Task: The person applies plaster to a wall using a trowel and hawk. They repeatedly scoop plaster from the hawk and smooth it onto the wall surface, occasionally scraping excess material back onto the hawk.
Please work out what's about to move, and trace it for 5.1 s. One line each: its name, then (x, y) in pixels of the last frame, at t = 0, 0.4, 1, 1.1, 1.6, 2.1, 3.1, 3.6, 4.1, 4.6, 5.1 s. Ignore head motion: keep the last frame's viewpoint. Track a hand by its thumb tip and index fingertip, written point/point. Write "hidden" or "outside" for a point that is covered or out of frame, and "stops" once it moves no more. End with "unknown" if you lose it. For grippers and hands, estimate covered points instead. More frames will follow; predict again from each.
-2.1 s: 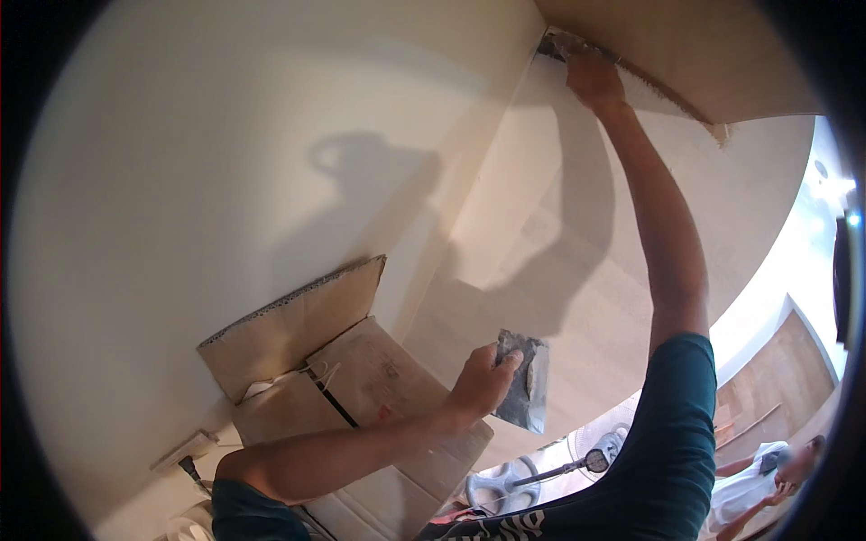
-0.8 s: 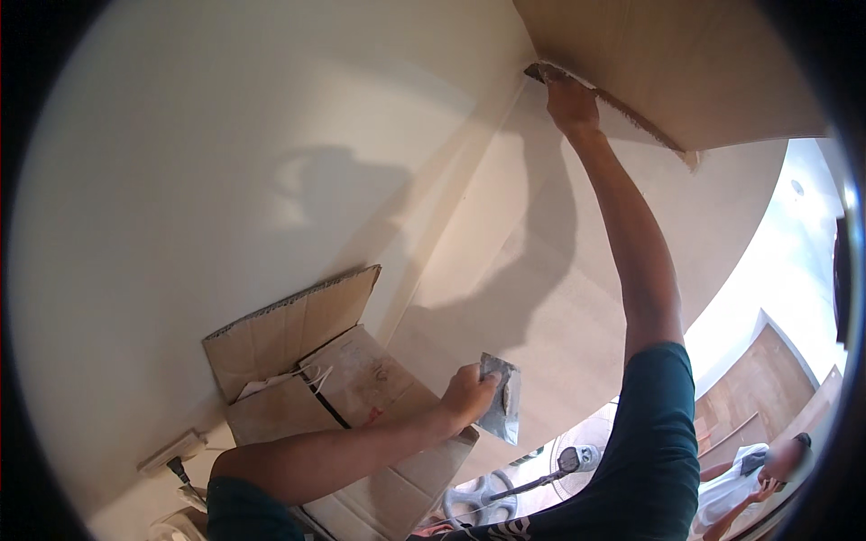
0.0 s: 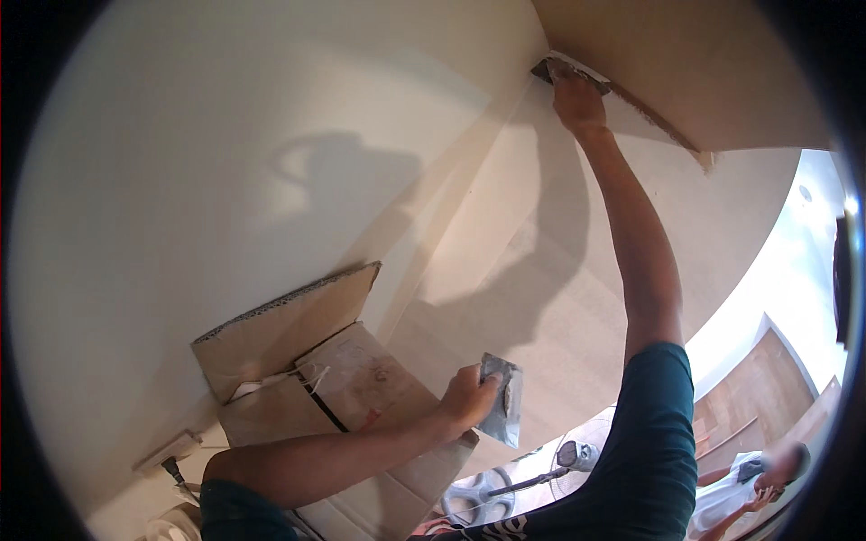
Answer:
metal plaster scraper blade: (570, 74) (561, 64) (489, 193) (475, 212) (426, 314) (571, 96) (458, 249) (423, 329) (580, 100) (576, 79) (546, 113)
metal plaster scraper blade: (499, 399) (498, 397) (506, 336) (504, 347) (506, 361) (491, 338) (502, 357) (509, 363) (494, 346) (489, 339) (497, 350)
left hand: (493, 375)/(488, 383) (492, 375)/(491, 381) (483, 311)/(498, 333) (484, 318)/(502, 337) (490, 331)/(500, 345) (469, 311)/(488, 327) (484, 329)/(497, 339) (492, 332)/(498, 343) (472, 318)/(485, 337) (466, 315)/(481, 327) (471, 321)/(487, 338)
right hand: (557, 79)/(552, 66) (562, 82)/(551, 62) (480, 208)/(479, 179) (464, 226)/(466, 197) (420, 320)/(415, 300) (569, 111)/(558, 85) (445, 266)/(442, 236) (426, 339)/(419, 318) (582, 117)/(565, 91) (574, 86)/(563, 61) (539, 126)/(526, 101)

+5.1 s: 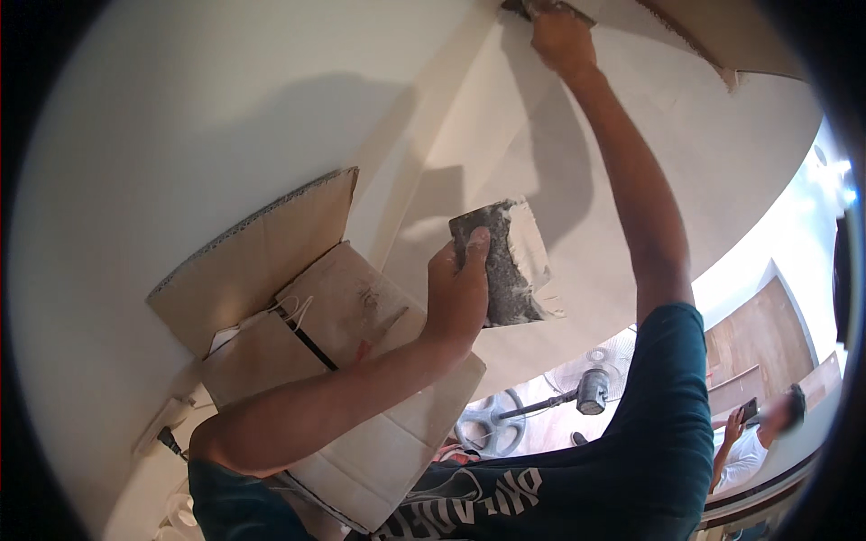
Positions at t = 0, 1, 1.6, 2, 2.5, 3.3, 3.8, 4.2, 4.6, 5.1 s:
metal plaster scraper blade: (547, 11) (414, 247) (556, 279) (538, 314) (562, 336) (639, 138) (609, 50) (624, 21) (626, 7) (572, 45)
metal plaster scraper blade: (505, 264) (507, 278) (484, 293) (491, 296) (495, 322) (478, 294) (479, 298) stops
left hand: (472, 230)/(493, 249) (492, 246)/(500, 252) (471, 267)/(475, 273) (486, 269)/(490, 267) (499, 292)/(503, 296) (470, 268)/(474, 275) (475, 272)/(477, 273) (476, 273)/(477, 275) stops
right hand: (539, 24)/outside (412, 261)/(404, 238) (559, 292)/(562, 281) (545, 342)/(533, 315) (556, 364)/(546, 349) (644, 158)/(637, 133) (625, 65)/(616, 41) (635, 42)/(626, 25) (628, 19)/outside (588, 66)/(562, 35)

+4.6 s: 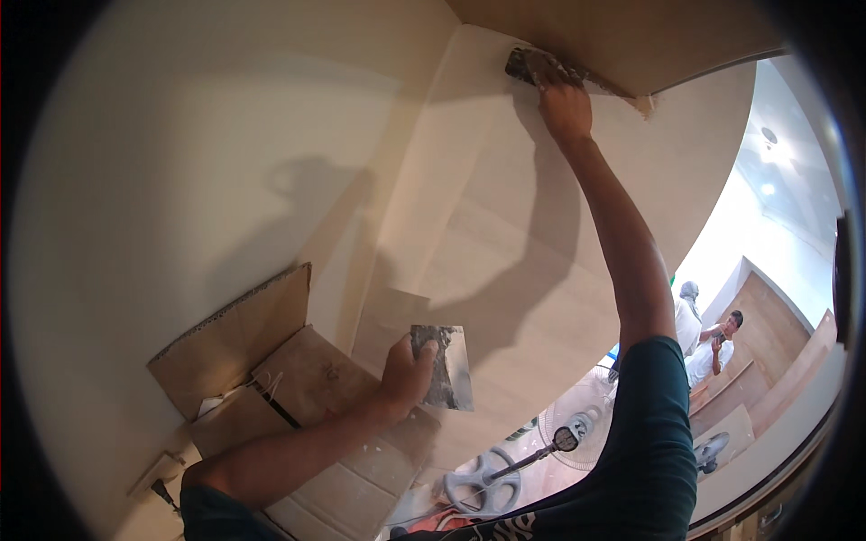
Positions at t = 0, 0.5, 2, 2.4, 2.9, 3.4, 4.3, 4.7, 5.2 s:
metal plaster scraper blade: (543, 69) (498, 119) (559, 87) (554, 75) (438, 256) (440, 365) (575, 154) (582, 104) (587, 96)
metal plaster scraper blade: (441, 367) (437, 367) (460, 379) (463, 381) (481, 395) (487, 400) (454, 384) stops
left hand: (430, 344)/(432, 347) (432, 345)/(435, 347) (454, 356)/(457, 359) (453, 358)/(455, 359) (477, 368)/(483, 368) (479, 374)/(482, 369) (446, 363)/(449, 366) stops
right hand: (546, 81)/(535, 59) (515, 136)/(488, 111) (563, 109)/(547, 77) (554, 95)/(540, 70) (444, 272)/(428, 251) (438, 383)/(424, 367) (583, 164)/(566, 131) (590, 125)/(576, 95) (591, 115)/(576, 88)

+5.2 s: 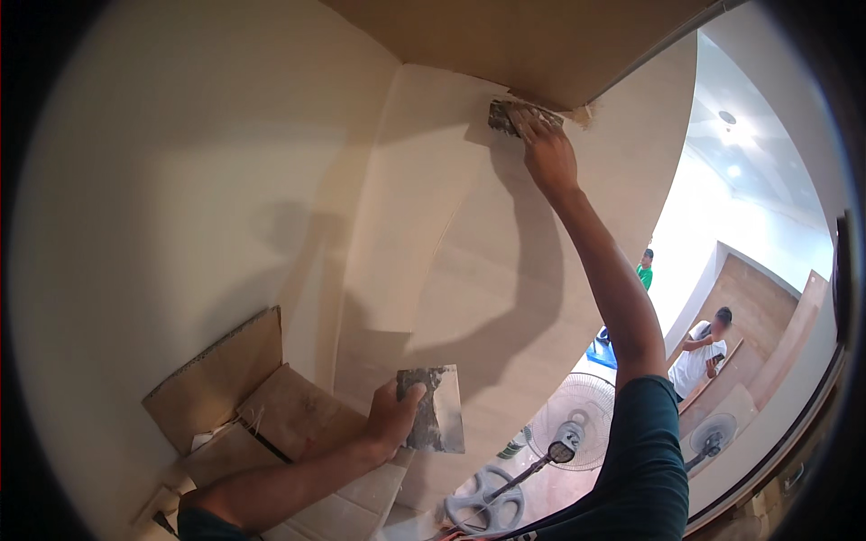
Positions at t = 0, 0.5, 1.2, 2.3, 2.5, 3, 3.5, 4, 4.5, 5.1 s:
metal plaster scraper blade: (524, 119) (512, 134) (523, 115) (416, 359) (424, 395) (556, 169) (550, 123) (443, 324) (478, 368) (523, 424)
metal plaster scraper blade: (429, 408) (428, 410) (430, 409) (451, 428) (456, 430) (438, 423) (438, 424) (457, 448) (468, 459) (453, 435)
left hand: (419, 387)/(423, 395) (420, 389)/(425, 398) (420, 390)/(423, 394) (443, 400)/(449, 402) (439, 404)/(444, 404) (428, 402)/(433, 407) (427, 402)/(431, 410) (447, 419)/(451, 429) (467, 425)/(474, 433) (446, 417)/(449, 423)
right hand: (530, 137)/(512, 113) (528, 150)/(506, 124) (533, 131)/(516, 104) (424, 370)/(406, 351) (428, 403)/(412, 391) (560, 197)/(541, 162) (551, 143)/(534, 114) (449, 339)/(432, 316) (458, 441)/(453, 426) (520, 430)/(526, 420)

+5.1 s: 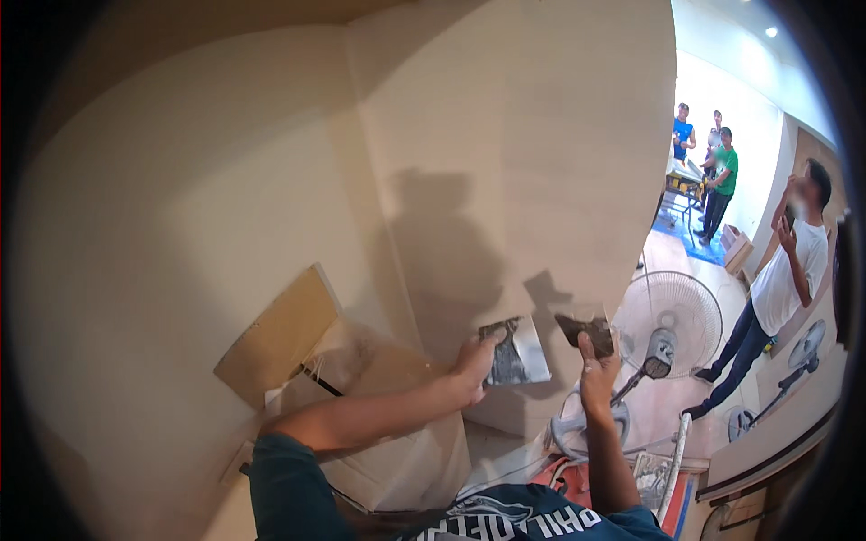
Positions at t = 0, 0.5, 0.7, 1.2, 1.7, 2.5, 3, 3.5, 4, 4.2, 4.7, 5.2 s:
metal plaster scraper blade: (586, 331) (553, 356) (567, 353) (549, 363) (580, 347) (544, 349) (572, 344) (568, 357) (567, 366) (563, 356) (609, 353) (588, 350)
metal plaster scraper blade: (513, 350) (512, 337) (513, 351) (507, 373) (502, 337) (510, 338) (495, 332) (496, 330) (494, 336) (492, 333) (520, 348) (524, 358)
left hand: (501, 332)/(508, 338) (502, 314)/(507, 313) (509, 323)/(515, 323) (511, 343)/(512, 340) (490, 316)/(495, 320) (502, 317)/(499, 313) (487, 309)/(485, 305) (487, 310)/(488, 306) (488, 313)/(486, 310) (484, 309)/(484, 308) (516, 323)/(524, 325) (529, 334)/(536, 335)
right hand: (582, 338)/(589, 326) (562, 371)/(547, 348) (565, 376)/(555, 360) (543, 391)/(533, 374) (578, 358)/(580, 348) (538, 355)/(527, 355) (583, 355)/(568, 357) (577, 367)/(570, 368) (581, 394)/(575, 382) (568, 390)/(571, 366) (601, 365)/(604, 350) (584, 387)/(569, 371)

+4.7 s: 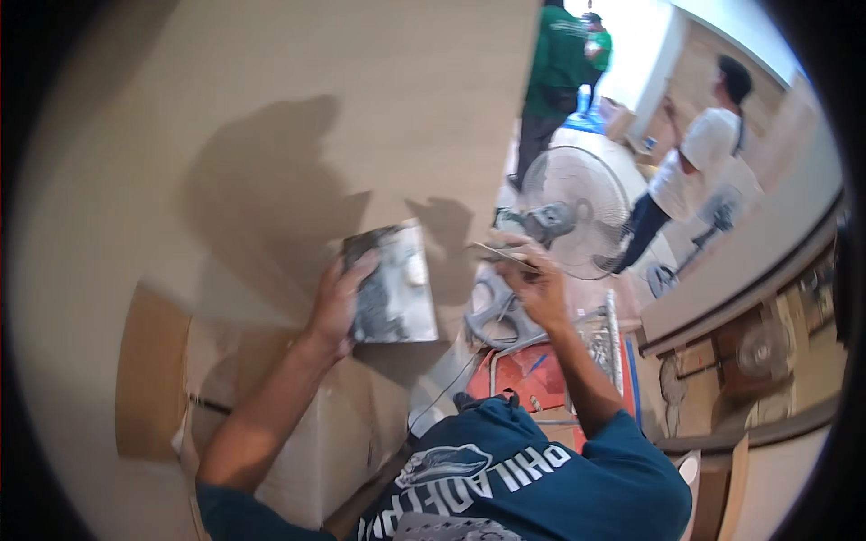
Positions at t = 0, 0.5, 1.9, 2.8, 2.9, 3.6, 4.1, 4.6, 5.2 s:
metal plaster scraper blade: (502, 254) (475, 263) outside outside outside outside outside (244, 74) outside
metal plaster scraper blade: (390, 283) (398, 294) (411, 270) (412, 266) stops
left hand: (374, 255)/(385, 253) (393, 264)/(403, 261) (399, 252)/(391, 253) (396, 244)/(395, 250) stops
right hand: (496, 271)/(495, 253) (483, 308)/(459, 295) outside unknown

